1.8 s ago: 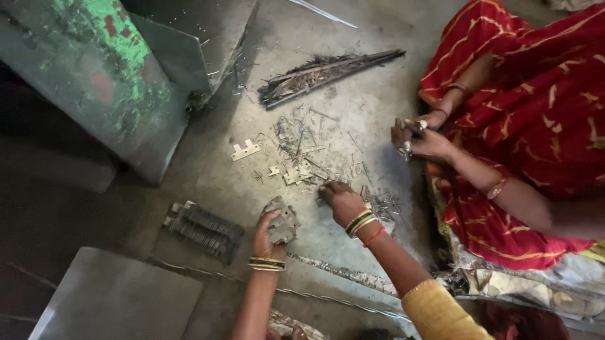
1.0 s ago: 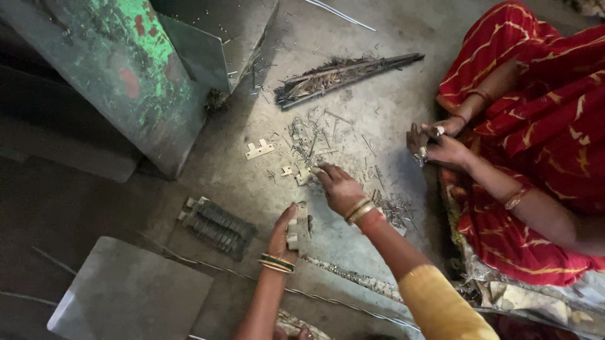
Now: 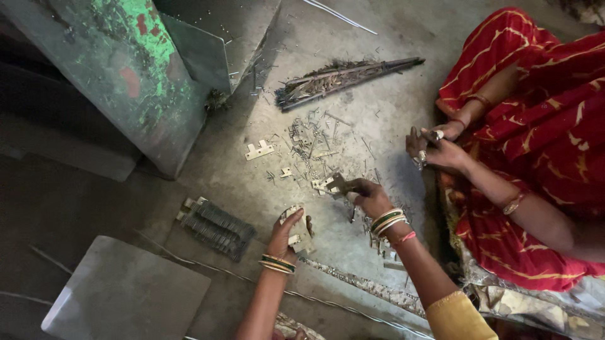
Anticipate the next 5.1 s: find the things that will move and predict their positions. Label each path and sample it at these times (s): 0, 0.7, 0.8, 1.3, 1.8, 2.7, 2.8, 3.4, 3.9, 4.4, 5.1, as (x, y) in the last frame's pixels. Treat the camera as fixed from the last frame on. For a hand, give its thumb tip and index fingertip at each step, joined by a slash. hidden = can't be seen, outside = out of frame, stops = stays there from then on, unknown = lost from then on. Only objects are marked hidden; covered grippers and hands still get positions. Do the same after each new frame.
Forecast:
small stack of metal hinge plates: (299, 229) (296, 230) (294, 231) (295, 228) (302, 228) (286, 239) (286, 239) (288, 238) (294, 234) (286, 237) (283, 236)
notched metal hinge plate: (321, 186) (318, 182) (319, 184) (318, 190) (292, 227) hidden hidden hidden hidden hidden hidden
notched metal hinge plate: hidden hidden hidden hidden hidden hidden hidden hidden (300, 134) (298, 136) (327, 149)
left hand: (300, 213)/(300, 211) (282, 204)/(300, 209) (278, 204)/(296, 210) (293, 209)/(294, 208) (290, 206)/(303, 208) (284, 224)/(289, 223) (284, 226)/(288, 224) (285, 224)/(291, 220) (291, 219)/(294, 214) (282, 221)/(288, 220) (284, 225)/(286, 214)
right hand: (350, 196)/(344, 186) (340, 191)/(333, 176) (341, 189)/(337, 177) (340, 196)/(342, 188) (318, 208)/(317, 204) (305, 110)/(310, 94) (319, 121)/(321, 109) (314, 144)/(310, 128) (294, 143)/(307, 130) (301, 143)/(301, 136) (348, 153)/(344, 140)

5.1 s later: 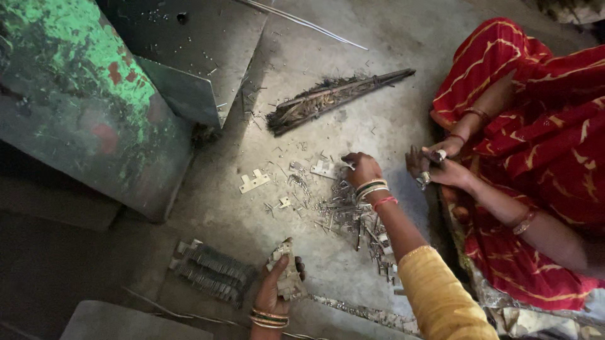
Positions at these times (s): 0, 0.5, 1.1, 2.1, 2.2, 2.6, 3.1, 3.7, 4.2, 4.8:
small stack of metal hinge plates: (285, 270) (285, 271) (287, 270) (314, 260) (320, 263) (332, 267) (328, 266) (271, 264) (233, 266) (233, 271)
notched metal hinge plate: (253, 181) (253, 181) (253, 181) (253, 181) (253, 181) (253, 181) (253, 181) (253, 181) (248, 188) (251, 204)
notched metal hinge plate: (325, 170) (333, 162) (310, 134) (347, 203) (351, 204) (355, 226) (340, 225) (275, 195) hidden hidden
left hand: (286, 259)/(287, 245) (282, 261)/(282, 256) (285, 259)/(287, 251) (319, 253)/(318, 249) (322, 252)/(322, 247) (326, 241)/(335, 244) (305, 243)/(330, 241) (267, 251)/(266, 242) (215, 254)/(226, 245) (206, 253)/(216, 246)
right hand: (346, 173)/(342, 160) (334, 169)/(329, 163) (315, 133)/(306, 127) (363, 212)/(355, 203) (364, 213)/(357, 201) (378, 224)/(362, 210) (341, 243)/(329, 222) (282, 200)/(272, 188) (261, 187)/(259, 176) (258, 202)/(252, 197)

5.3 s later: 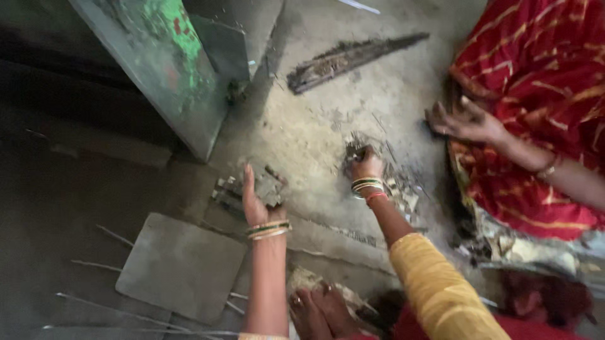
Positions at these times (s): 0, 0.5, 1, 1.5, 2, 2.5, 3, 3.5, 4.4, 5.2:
small stack of metal hinge plates: (268, 187) (297, 188) (310, 184) (320, 190) (331, 191) (328, 188) (323, 184) (312, 183) (295, 183) (279, 182)
notched metal hinge plate: (357, 153) (369, 173) (404, 221) (394, 210) (382, 182) (445, 188) (383, 160) (387, 152) (393, 137) (375, 106)
pile of metal scraps and pins: (383, 178) (393, 180) (384, 177) (392, 169) (399, 165) (400, 163) (381, 151) (370, 149) (371, 146) (362, 146)
left hand: (245, 169)/(256, 167) (280, 165)/(284, 164) (298, 163)/(299, 162) (306, 169)/(306, 170) (319, 168)/(320, 168) (315, 165)/(316, 167) (315, 166)/(315, 165) (303, 166)/(304, 165) (282, 167)/(286, 167) (266, 169)/(269, 170)
right hand: (350, 159)/(356, 155) (368, 177)/(367, 168) (415, 216)/(406, 214) (403, 210)/(395, 208) (393, 184)/(392, 174) (438, 194)/(437, 198) (382, 175)/(386, 174) (442, 181)/(447, 183) (392, 141)/(396, 134) (375, 111)/(377, 104)

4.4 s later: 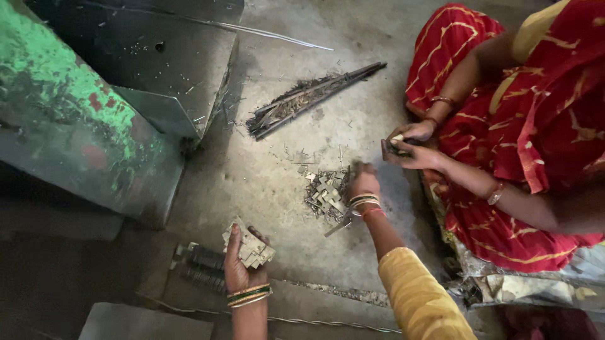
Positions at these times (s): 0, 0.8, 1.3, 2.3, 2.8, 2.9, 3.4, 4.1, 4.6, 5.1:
small stack of metal hinge plates: (251, 246) (234, 244) (223, 254) (286, 243) (291, 249) (294, 253) (298, 248) (294, 244) stops
notched metal hinge plate: (355, 170) (333, 142) (274, 153) (301, 225) hidden hidden hidden hidden hidden hidden
pile of metal scraps and pins: (328, 193) (314, 197) stops
left hand: (234, 231)/(239, 228) (218, 232)/(224, 229) (205, 239)/(211, 238) (272, 230)/(280, 224) (288, 232)/(293, 225) (306, 236)/(303, 225) (306, 235)/(267, 207) (310, 270)/(273, 220) (314, 265)/(279, 221) (307, 266)/(280, 223)
right hand: (355, 174)/(358, 167) (334, 147)/(335, 140) (277, 151)/(270, 153) (313, 230)/(301, 207) (299, 249)/(289, 212) (302, 258)/(287, 214) (304, 261)/(292, 238) (298, 258)/(300, 224) (295, 257)/(302, 221) (285, 253)/(292, 226)

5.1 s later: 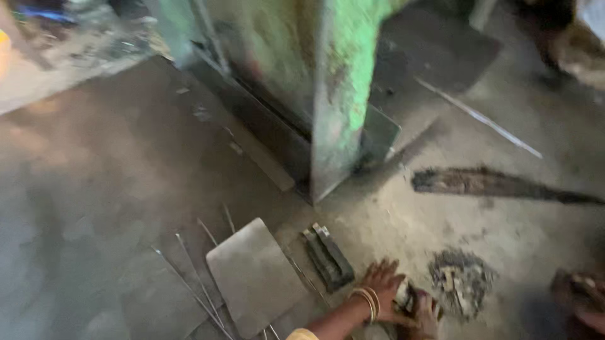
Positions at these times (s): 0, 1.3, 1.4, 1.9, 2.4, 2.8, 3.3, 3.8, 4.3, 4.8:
small stack of metal hinge plates: (405, 297) (392, 279) (393, 281) (386, 273) (344, 289) hidden hidden hidden hidden hidden
flat metal sheet scoop: (252, 277) (252, 277) (252, 277) (252, 277) (252, 277) (252, 277) (252, 277) (262, 262) (270, 261) (261, 245)
left hand: (410, 325)/(400, 270) (349, 283)/(313, 238) (343, 283)/(308, 237) (337, 275)/(300, 233) (293, 239)/(287, 235) (299, 240)/(294, 245) (328, 245)/(292, 241) (270, 270)/(243, 287) (262, 259)/(255, 264) (250, 235)/(246, 233)
right hand: (388, 301)/(406, 282) (383, 289)/(400, 268) (385, 291)/(401, 268) (379, 279)/(390, 267) (353, 302)/(346, 274) (350, 301)/(353, 248) (395, 321)/(384, 281) (408, 305)/(409, 283) (392, 292)/(391, 274) (365, 287)/(367, 272)

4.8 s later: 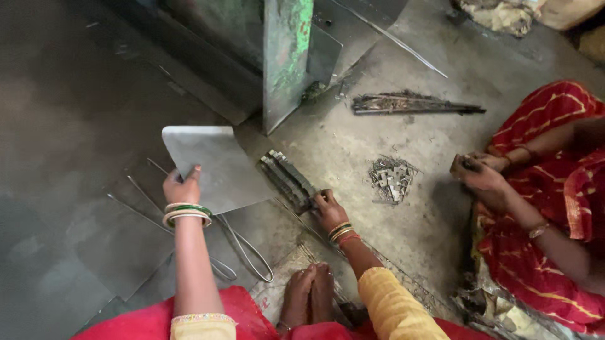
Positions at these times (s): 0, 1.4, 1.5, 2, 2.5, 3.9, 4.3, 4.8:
flat metal sheet scoop: (216, 170) (262, 166) (263, 165) (314, 170) (345, 182) (358, 194) (355, 194) (351, 193)
pile of metal scraps and pins: (391, 178) (391, 178) (391, 178) (391, 178) (391, 178) (378, 189) (376, 184) (373, 182)
dark metal hinge plate: (315, 202) (304, 203) (304, 203) (401, 179) (449, 188) (433, 160) (437, 144) (377, 155)
left hand: (199, 165)/(193, 164) (253, 159)/(245, 158) (252, 159)/(246, 159) (304, 165)/(293, 161) (338, 188)/(327, 178) (352, 205)/(337, 200) (350, 206)/(337, 202) (348, 207)/(334, 204)
right hand: (314, 211)/(315, 198) (314, 205)/(312, 200) (313, 205)/(309, 200) (393, 182)/(400, 177) (434, 198)/(440, 191) (433, 162)/(435, 157) (438, 150)/(439, 142) (382, 160)/(377, 150)

